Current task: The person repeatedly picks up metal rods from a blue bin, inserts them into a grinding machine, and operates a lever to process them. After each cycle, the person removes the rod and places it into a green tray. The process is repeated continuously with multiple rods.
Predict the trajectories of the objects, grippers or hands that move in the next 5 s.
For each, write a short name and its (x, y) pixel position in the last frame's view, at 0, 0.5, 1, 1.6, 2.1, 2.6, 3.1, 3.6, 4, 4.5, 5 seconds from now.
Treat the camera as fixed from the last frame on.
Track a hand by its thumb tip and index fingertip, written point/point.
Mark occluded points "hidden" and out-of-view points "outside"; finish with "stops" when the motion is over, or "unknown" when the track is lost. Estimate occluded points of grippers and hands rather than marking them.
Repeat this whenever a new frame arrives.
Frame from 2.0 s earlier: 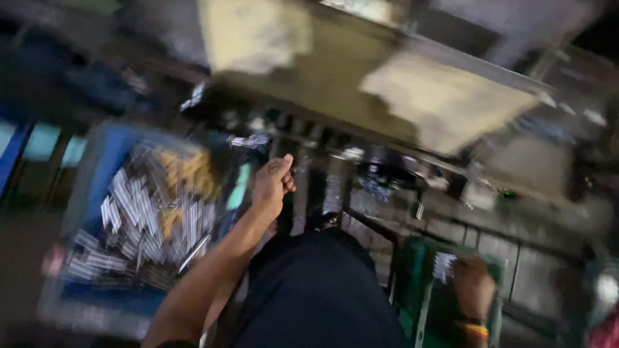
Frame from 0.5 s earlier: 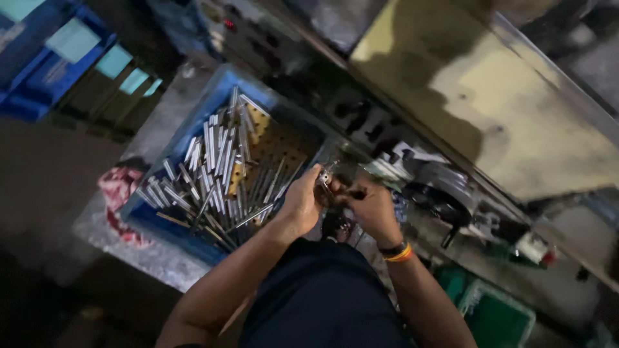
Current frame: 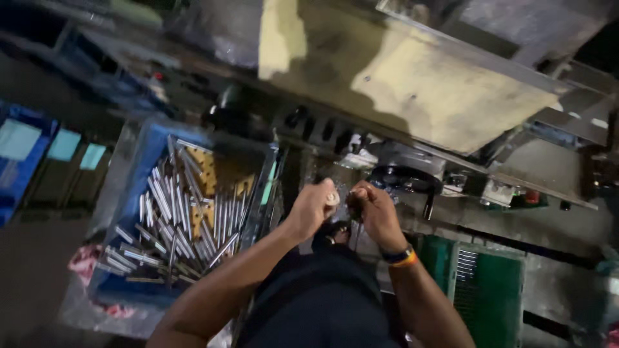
left hand: (329, 178)/(333, 204) (364, 215)/(355, 216) (238, 150)/(238, 165) (246, 142)/(244, 161) (248, 143)/(242, 159) (250, 140)/(244, 155) (247, 143)/(244, 160) (242, 144)/(243, 166) (244, 144)/(242, 162) (244, 140)/(239, 155) outside
right hand: (357, 185)/(351, 197) (405, 195)/(398, 209) (468, 205)/(471, 215) (470, 204)/(474, 215) (471, 204)/(474, 211) (473, 205)/(474, 210) (470, 204)/(471, 210) (470, 206)/(471, 213) (471, 205)/(473, 213) (470, 209)/(472, 215) (557, 131)/(550, 140)

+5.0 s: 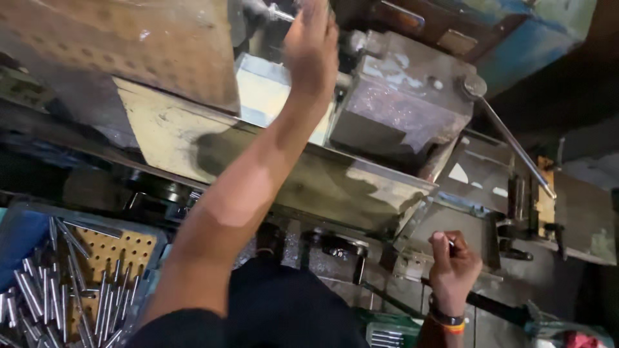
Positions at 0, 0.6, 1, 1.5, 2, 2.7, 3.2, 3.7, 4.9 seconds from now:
steel rod: hidden (327, 44) (315, 31) (313, 25) (313, 24) (306, 23) (312, 25) (346, 6) hidden
steel rod: (290, 18) (307, 26) (310, 41) (307, 34) (307, 32) (298, 32) (286, 31) (411, 49) outside
small metal drive clamp: hidden hidden (289, 20) (287, 13) (285, 11) (278, 13) (282, 14) outside hidden
small metal drive clamp: (273, 12) (281, 12) (280, 39) (277, 42) (276, 41) (271, 44) (268, 28) hidden outside
long steel lever: (517, 147) (510, 131) (511, 133) (512, 132) (514, 131) (514, 138) (527, 145) stops
left hand: (316, 5)/(324, 29) (302, 12)/(308, 17) (295, 16)/(292, 18) (294, 16)/(292, 15) (288, 15)/(291, 11) (282, 17)/(288, 12) (285, 11)/(294, 19) outside/(453, 11) outside
right hand: (437, 232)/(433, 239) (517, 175)/(542, 166) (520, 169)/(537, 166) (521, 174)/(532, 169) (522, 172)/(531, 168) (519, 181)/(548, 179) (477, 245)/(495, 229) (399, 280)/(406, 268) outside

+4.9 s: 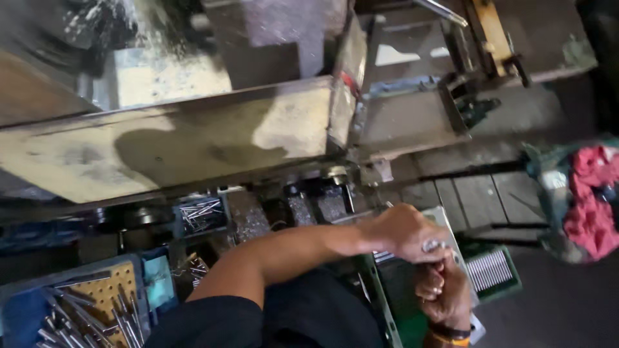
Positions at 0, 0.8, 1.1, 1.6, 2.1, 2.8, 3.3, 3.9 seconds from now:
steel rod: (433, 257) (394, 266) hidden hidden hidden hidden hidden hidden
steel rod: hidden hidden hidden hidden hidden (89, 326) (142, 282) (193, 266)
small metal drive clamp: (431, 246) hidden hidden hidden outside outside (111, 300) (176, 274)
left hand: (449, 251)/(439, 239) (411, 190)/(401, 196) (330, 180)/(324, 189) (171, 254)/(174, 269) outside outside (98, 307)/(119, 290) (173, 256)/(178, 284)
right hand: (450, 246)/(441, 261) (407, 270)/(406, 269) (395, 259)/(394, 258) (381, 238)/(385, 231) (132, 306)/(127, 303) (104, 316)/(104, 314) (143, 278)/(142, 285) (195, 261)/(205, 264)

